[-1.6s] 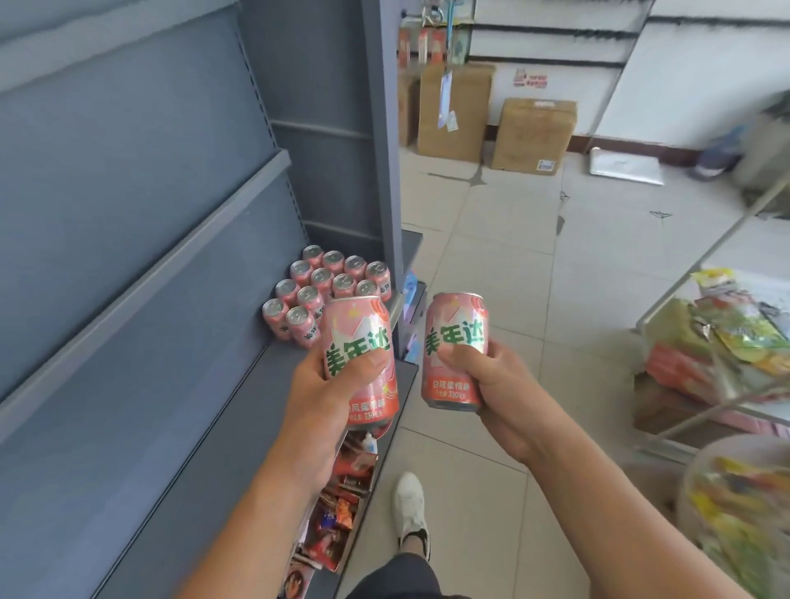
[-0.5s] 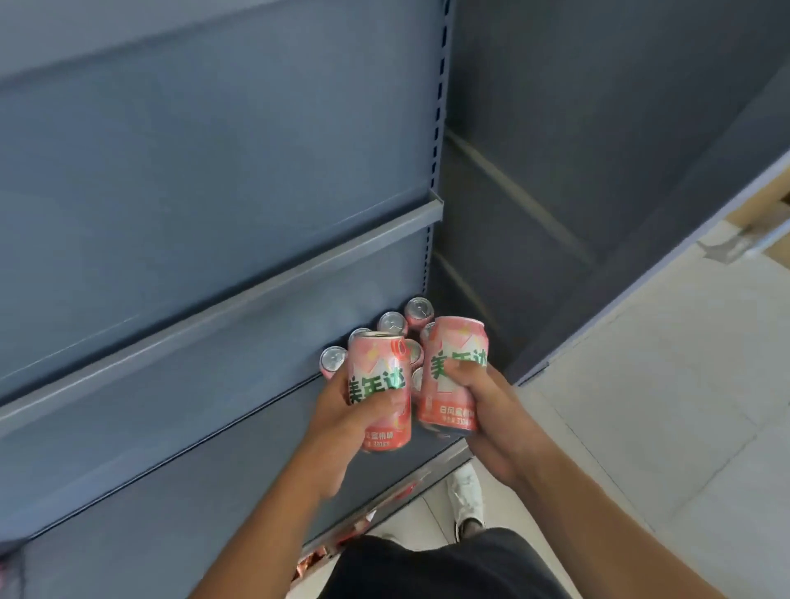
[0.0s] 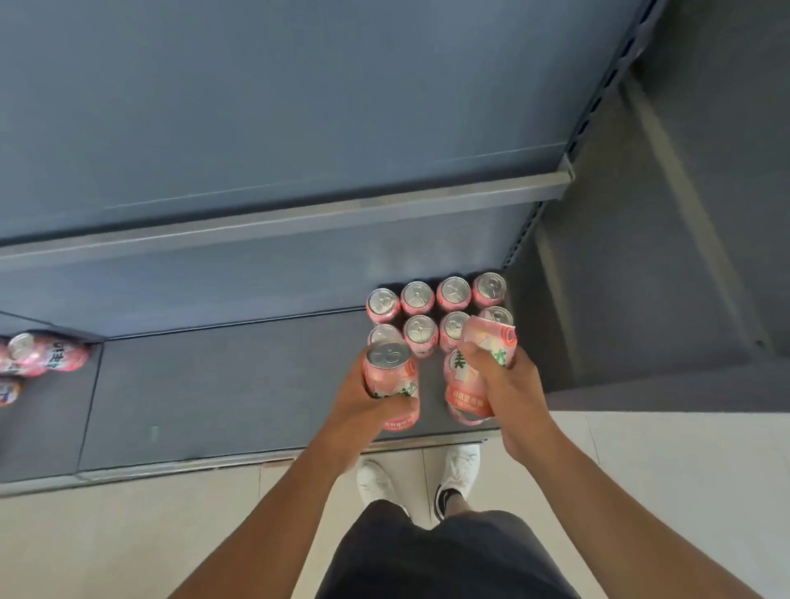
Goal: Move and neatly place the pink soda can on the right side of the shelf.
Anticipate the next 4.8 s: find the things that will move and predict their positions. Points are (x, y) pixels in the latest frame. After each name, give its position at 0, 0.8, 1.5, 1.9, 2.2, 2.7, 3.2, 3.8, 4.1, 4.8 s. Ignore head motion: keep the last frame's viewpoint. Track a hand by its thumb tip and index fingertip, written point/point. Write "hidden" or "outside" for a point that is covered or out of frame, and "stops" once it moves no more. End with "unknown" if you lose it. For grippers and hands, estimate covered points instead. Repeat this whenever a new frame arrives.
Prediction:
pink soda can: (479, 367) (425, 357) (424, 370) (424, 370) (426, 370) (426, 370) (426, 370) (426, 370) hidden hidden
left hand: (420, 409)/(403, 357) (405, 394)/(378, 360) (406, 394)/(382, 363) (407, 395)/(381, 360) (399, 399)/(373, 363) (334, 411)/(317, 379) (230, 501)/(184, 480) outside outside outside
right hand: (463, 344)/(481, 337) (417, 380)/(420, 340) (430, 390)/(429, 355) (429, 391)/(430, 350) (423, 396)/(423, 363) (363, 387)/(368, 347) (257, 456)/(232, 404) outside outside outside

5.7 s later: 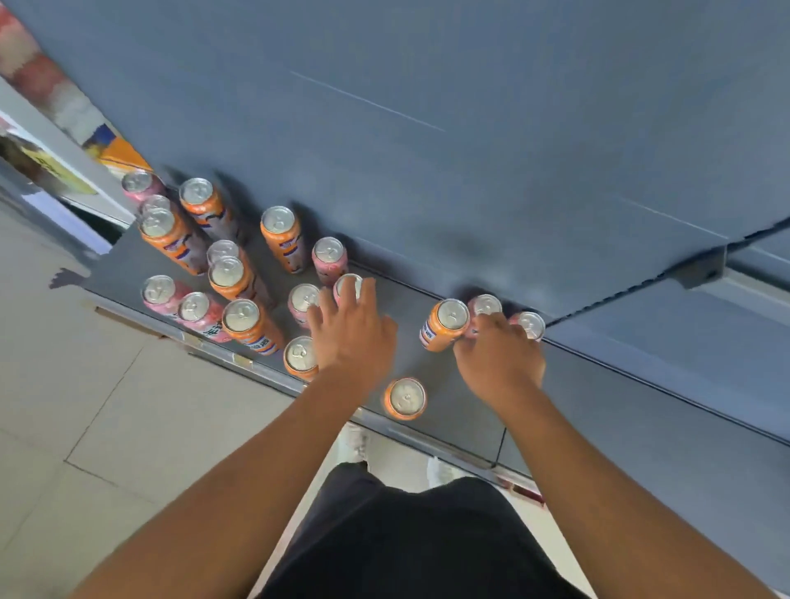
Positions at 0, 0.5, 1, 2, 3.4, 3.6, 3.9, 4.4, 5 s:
pink soda can: (349, 289) (349, 289) (348, 293) (398, 292) (609, 395) (633, 433) (712, 545) outside outside
pink soda can: (528, 326) (528, 326) (524, 331) (531, 360) (734, 436) (745, 485) outside outside outside
right hand: (470, 334)/(481, 318) (484, 358)/(490, 352) (502, 339)/(521, 344) (513, 351)/(531, 349) (722, 436)/(748, 415) (741, 482)/(758, 463) outside outside outside

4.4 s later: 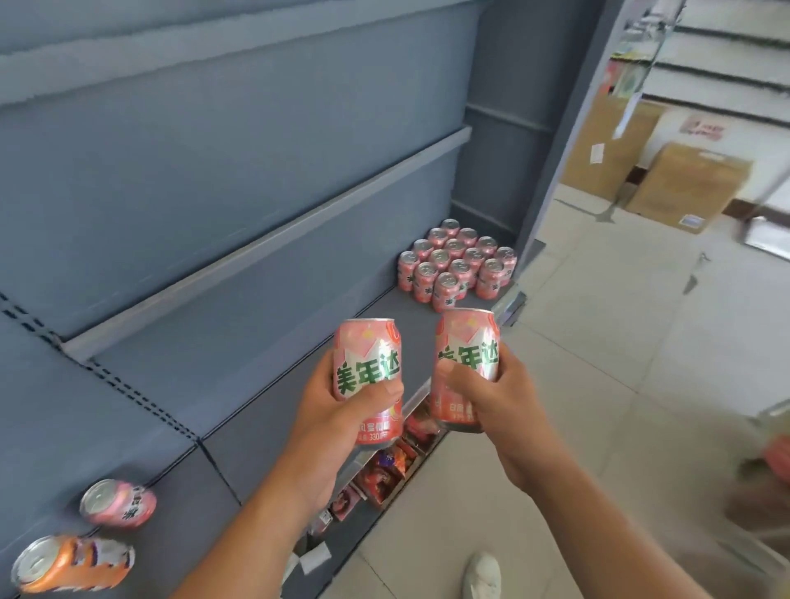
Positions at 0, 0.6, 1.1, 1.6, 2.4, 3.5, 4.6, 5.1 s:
pink soda can: (369, 380) (616, 283) (563, 214) (496, 217) (465, 265) (464, 298) stops
pink soda can: (465, 368) (681, 301) (611, 228) (534, 204) (486, 239) (476, 286) hidden (480, 284)
left hand: (408, 400)/(383, 352) (646, 293)/(612, 270) (585, 216)/(567, 211) (510, 215)/(493, 208) (488, 271)/(460, 259) (480, 296)/(452, 297) (486, 278)/(462, 275) (487, 313)/(464, 321)
right hand: (435, 365)/(446, 346) (655, 297)/(660, 288) (592, 228)/(599, 221) (518, 205)/(520, 201) (485, 253)/(474, 234) (486, 295)/(473, 272) (496, 268)/(478, 257) (485, 287)/(458, 280)

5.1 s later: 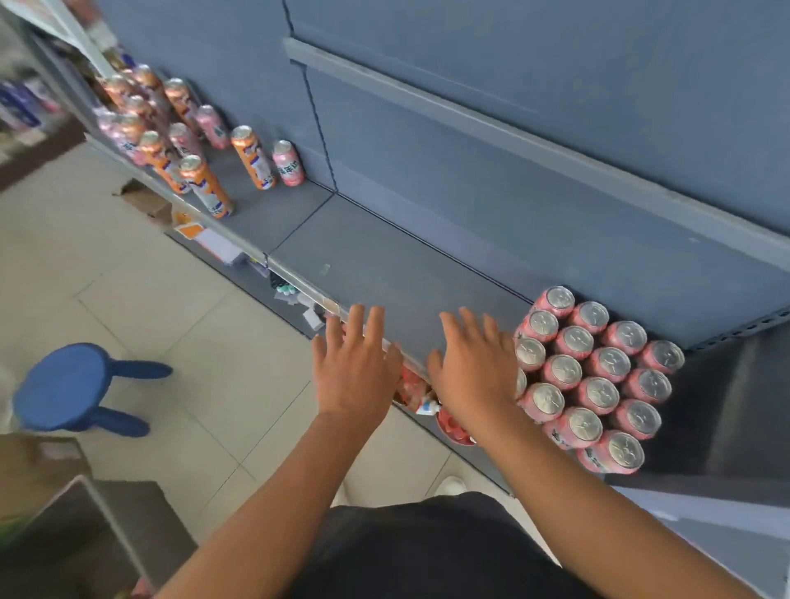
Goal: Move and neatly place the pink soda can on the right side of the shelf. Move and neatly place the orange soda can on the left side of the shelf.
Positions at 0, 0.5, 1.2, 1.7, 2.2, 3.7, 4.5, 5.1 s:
pink soda can: (185, 141) (185, 141) (185, 141) (185, 141) (185, 141) (183, 139) (204, 137) (186, 101)
pink soda can: (288, 162) (288, 162) (288, 162) (288, 162) (288, 162) (288, 162) (289, 157) (258, 139)
left hand: (388, 346)/(372, 318) (164, 308)/(145, 287) (71, 235)/(58, 224) (82, 148)/(74, 145) (47, 116)/(50, 112) (177, 143)/(179, 142) (201, 138)/(200, 128) (182, 95)/(185, 92)
right hand: (439, 349)/(448, 315) (221, 295)/(233, 263) (140, 222)/(151, 208) (155, 152)/(164, 145) (110, 116)/(124, 110) (243, 146)/(251, 148) (271, 155)/(286, 159) (235, 133)/(261, 147)

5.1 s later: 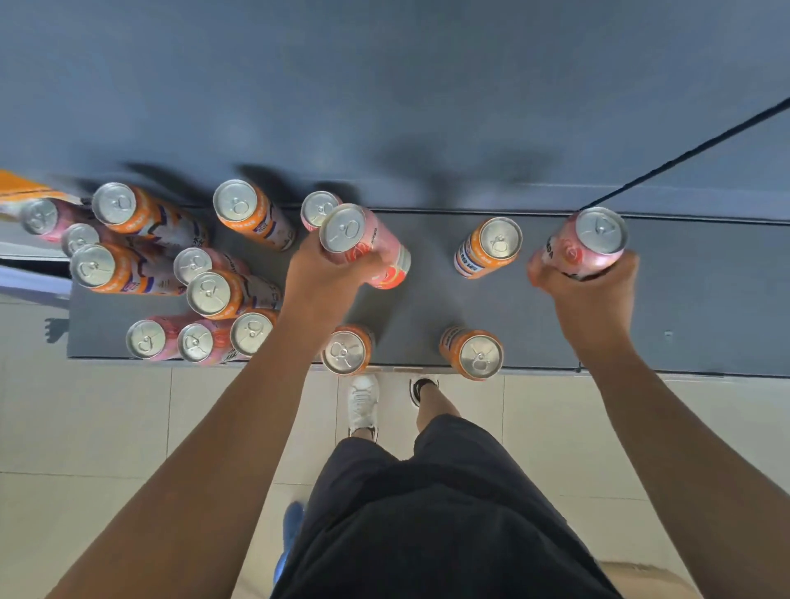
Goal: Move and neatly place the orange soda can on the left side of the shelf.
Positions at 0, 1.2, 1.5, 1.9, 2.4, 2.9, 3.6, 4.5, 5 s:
pink soda can: (364, 246) (314, 442) (514, 534) outside outside outside outside outside outside
pink soda can: (583, 246) (533, 466) outside outside outside outside outside outside outside
left hand: (391, 252)/(366, 234) (334, 585)/(339, 404) outside/(564, 501) outside outside outside outside outside outside
right hand: (532, 260)/(581, 252) (457, 467)/(495, 412) outside/(699, 535) outside outside outside outside outside outside

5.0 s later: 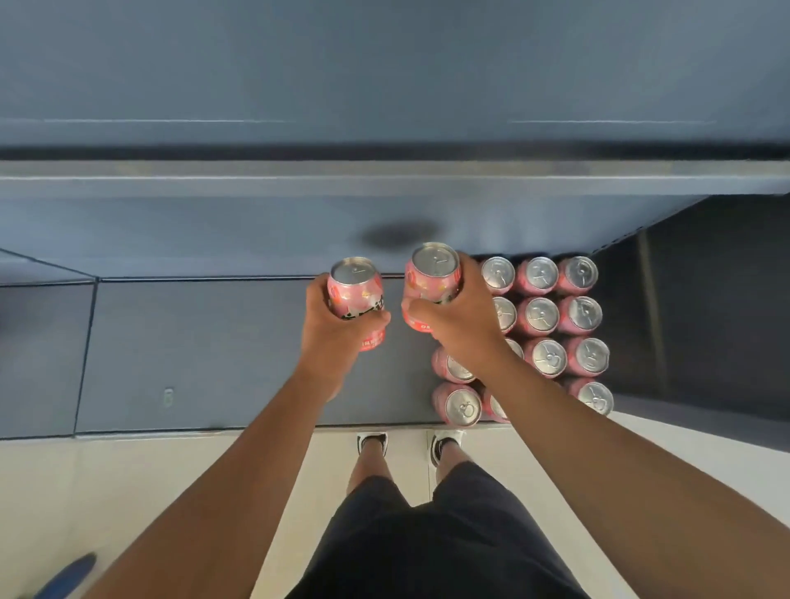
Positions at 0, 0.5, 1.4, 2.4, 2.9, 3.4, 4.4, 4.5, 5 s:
pink soda can: (357, 300) (360, 280) (372, 279) (373, 287) (373, 287) (373, 287) hidden hidden hidden
pink soda can: (432, 283) (414, 266) (412, 277) (413, 281) (413, 281) (413, 281) hidden hidden hidden
left hand: (386, 318)/(351, 282) (383, 306)/(356, 271) (391, 305)/(363, 273) (367, 368)/(342, 334) (297, 461)/(242, 441) outside outside outside outside
right hand: (407, 308)/(429, 268) (390, 292)/(419, 253) (398, 299)/(433, 272) (431, 360)/(431, 314) (370, 416)/(356, 378) outside outside outside outside

